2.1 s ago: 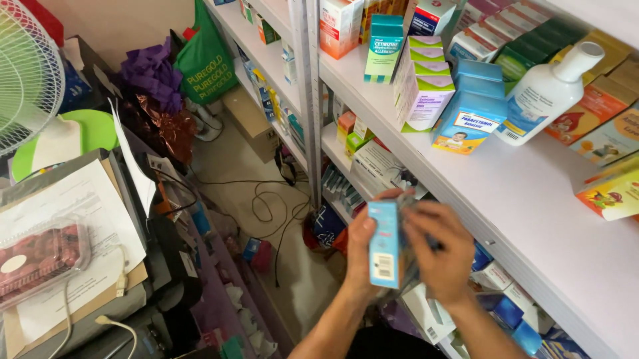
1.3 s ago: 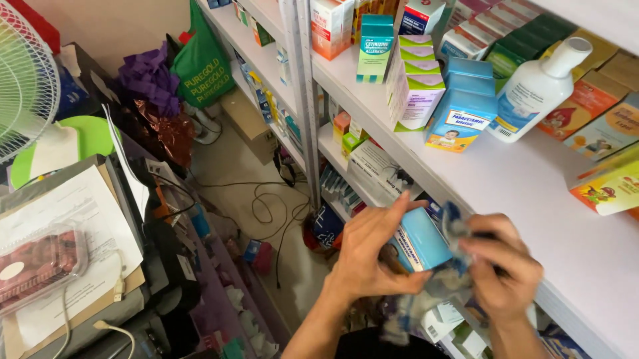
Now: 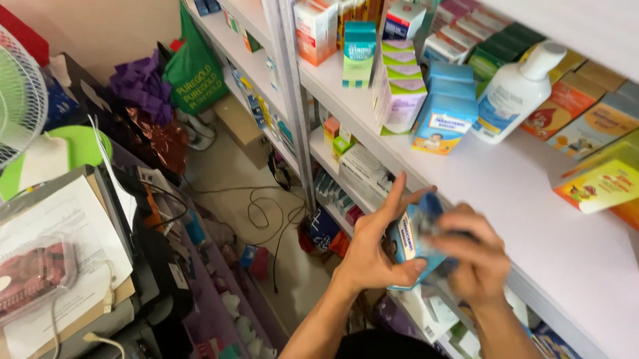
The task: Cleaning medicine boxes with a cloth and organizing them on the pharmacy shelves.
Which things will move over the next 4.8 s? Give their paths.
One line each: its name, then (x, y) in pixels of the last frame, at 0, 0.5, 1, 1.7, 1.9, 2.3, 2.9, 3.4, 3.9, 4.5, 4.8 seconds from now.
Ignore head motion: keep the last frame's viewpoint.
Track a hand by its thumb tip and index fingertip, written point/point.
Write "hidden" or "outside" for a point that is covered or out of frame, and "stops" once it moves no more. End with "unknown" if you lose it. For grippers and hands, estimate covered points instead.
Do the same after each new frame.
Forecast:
blue and orange paracetamol box: (414, 244) (410, 243) (417, 250) (443, 249) (381, 210) (382, 219) (356, 205) (414, 212) (455, 150) (450, 145) (450, 145)
blue and white striped cloth: (431, 227) (394, 298) (447, 248) (410, 312) (423, 284) (421, 249) (387, 272) (387, 272) (387, 272) (359, 267) (371, 254)
left hand: (422, 265)/(398, 175) (407, 265)/(392, 179) (412, 274)/(408, 185) (449, 292)/(431, 210) (383, 231)/(354, 156) (343, 202)/(375, 152) (318, 197)/(353, 162) (383, 181)/(402, 174) (388, 193)/(398, 192) (301, 193)/(319, 198) (359, 245)/(363, 218)
right hand: (451, 241)/(432, 235) (434, 240)/(425, 208) (427, 246)/(420, 226) (438, 242)/(429, 231) (446, 243)/(433, 240) (449, 219)/(432, 214) (433, 244)/(427, 213) (423, 240)/(444, 174) (445, 171)/(489, 127) (379, 279)/(377, 262) (393, 247)/(394, 214)

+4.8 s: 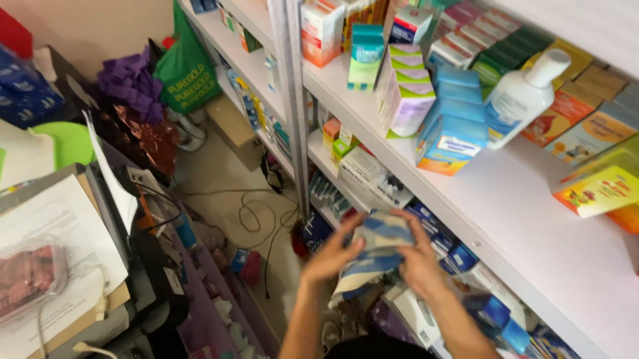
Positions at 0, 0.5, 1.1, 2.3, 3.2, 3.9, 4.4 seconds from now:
blue and orange paracetamol box: (452, 146) (452, 146) (452, 146) (444, 147) (590, 241) outside outside
blue and white striped cloth: (371, 251) (364, 219) (361, 162) hidden hidden hidden hidden
left hand: (360, 242)/(364, 216) (355, 231)/(340, 201) (345, 237)/(335, 225) (426, 161)/(423, 145) (556, 236)/(561, 217) outside outside
right hand: (393, 244)/(395, 213) (365, 223)/(364, 219) (366, 176)/(377, 153) (454, 165)/(476, 148) (591, 260)/(637, 262) outside outside

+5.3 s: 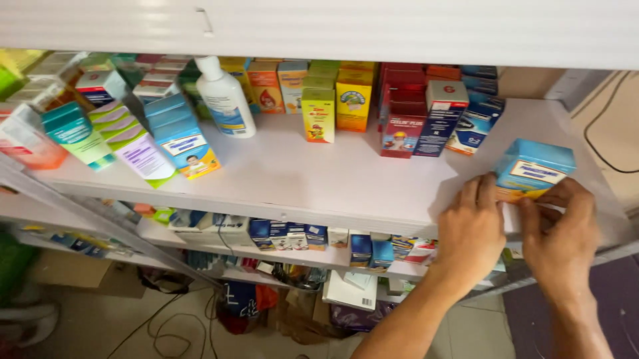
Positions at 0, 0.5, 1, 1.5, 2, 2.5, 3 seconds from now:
blue and orange paracetamol box: (532, 172) (532, 170) (534, 177) (541, 174) (543, 176) (558, 160) (552, 130)
left hand: (496, 206)/(486, 176) (500, 205)/(492, 173) (507, 208)/(504, 167) (509, 209)/(514, 162) (509, 208)/(525, 153) (528, 187)/(544, 142) (539, 117)/(534, 103)
right hand: (525, 200)/(557, 187) (525, 199)/(563, 183) (522, 209)/(581, 164) (523, 205)/(585, 161) (527, 205)/(581, 168) (547, 189)/(596, 153) (554, 140)/(588, 105)

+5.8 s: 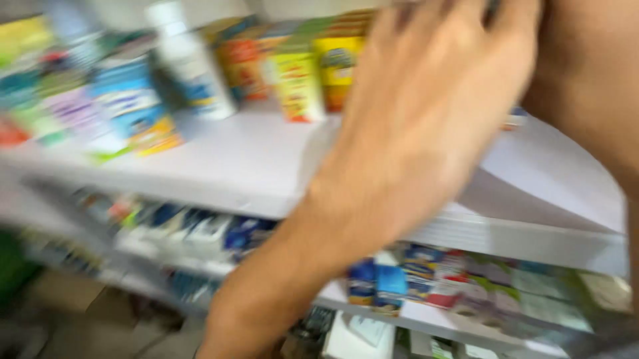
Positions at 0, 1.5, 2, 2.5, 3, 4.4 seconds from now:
blue paracetamol box with baby picture: (138, 108) (368, 146) outside outside (580, 86) hidden
left hand: (491, 76)/outside (330, 152)/(304, 115) outside outside/(631, 277) outside/(626, 255) (435, 303)/(418, 292)
right hand: (505, 49)/(505, 37) (384, 165)/(383, 79) outside outside (594, 99)/outside (281, 148)/(279, 130)

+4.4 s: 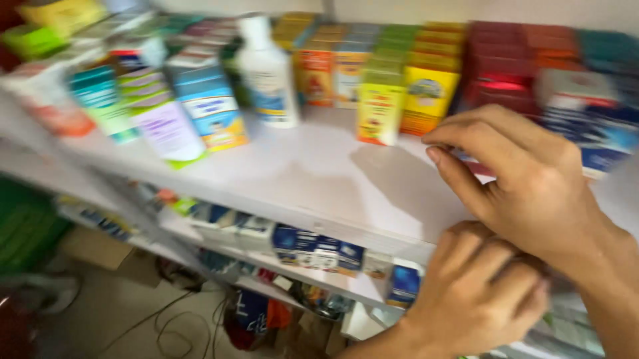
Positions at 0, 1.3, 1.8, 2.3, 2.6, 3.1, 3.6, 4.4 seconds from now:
blue paracetamol box with baby picture: (213, 108) (207, 148) (495, 227) outside outside outside outside hidden
left hand: (539, 283)/(528, 274) (193, 200)/(183, 195) (475, 266)/(453, 221) outside outside outside outside (326, 308)/(278, 229)
right hand: (432, 151)/(438, 137) (183, 161)/(166, 126) (538, 253)/(544, 196) outside outside outside outside (325, 280)/(308, 223)

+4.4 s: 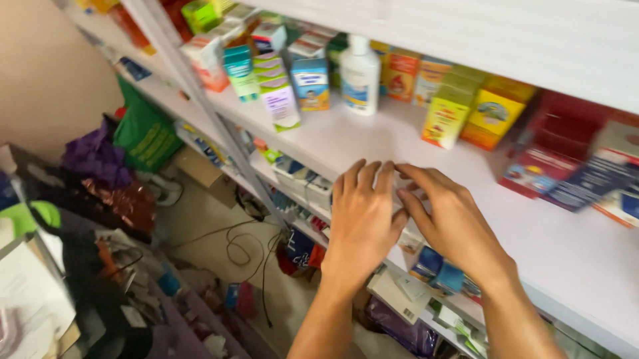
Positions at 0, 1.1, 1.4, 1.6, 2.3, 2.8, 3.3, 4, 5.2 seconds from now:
blue paracetamol box with baby picture: (312, 85) (327, 84) (332, 98) (341, 111) (339, 149) (322, 131) (317, 141) (324, 166) (553, 296)
left hand: (401, 211)/(388, 161) (297, 92)/(297, 78) (292, 94)/(291, 77) (289, 125)/(291, 80) (300, 152)/(272, 115) (288, 146)/(265, 114) (272, 138)/(267, 119) (272, 158)/(267, 128) (529, 292)/(565, 261)
right hand: (406, 195)/(403, 164) (319, 107)/(315, 57) (317, 102)/(314, 72) (317, 110)/(313, 77) (317, 147)/(325, 115) (300, 139)/(312, 105) (295, 147)/(307, 122) (288, 183)/(316, 147) (571, 325)/(636, 299)

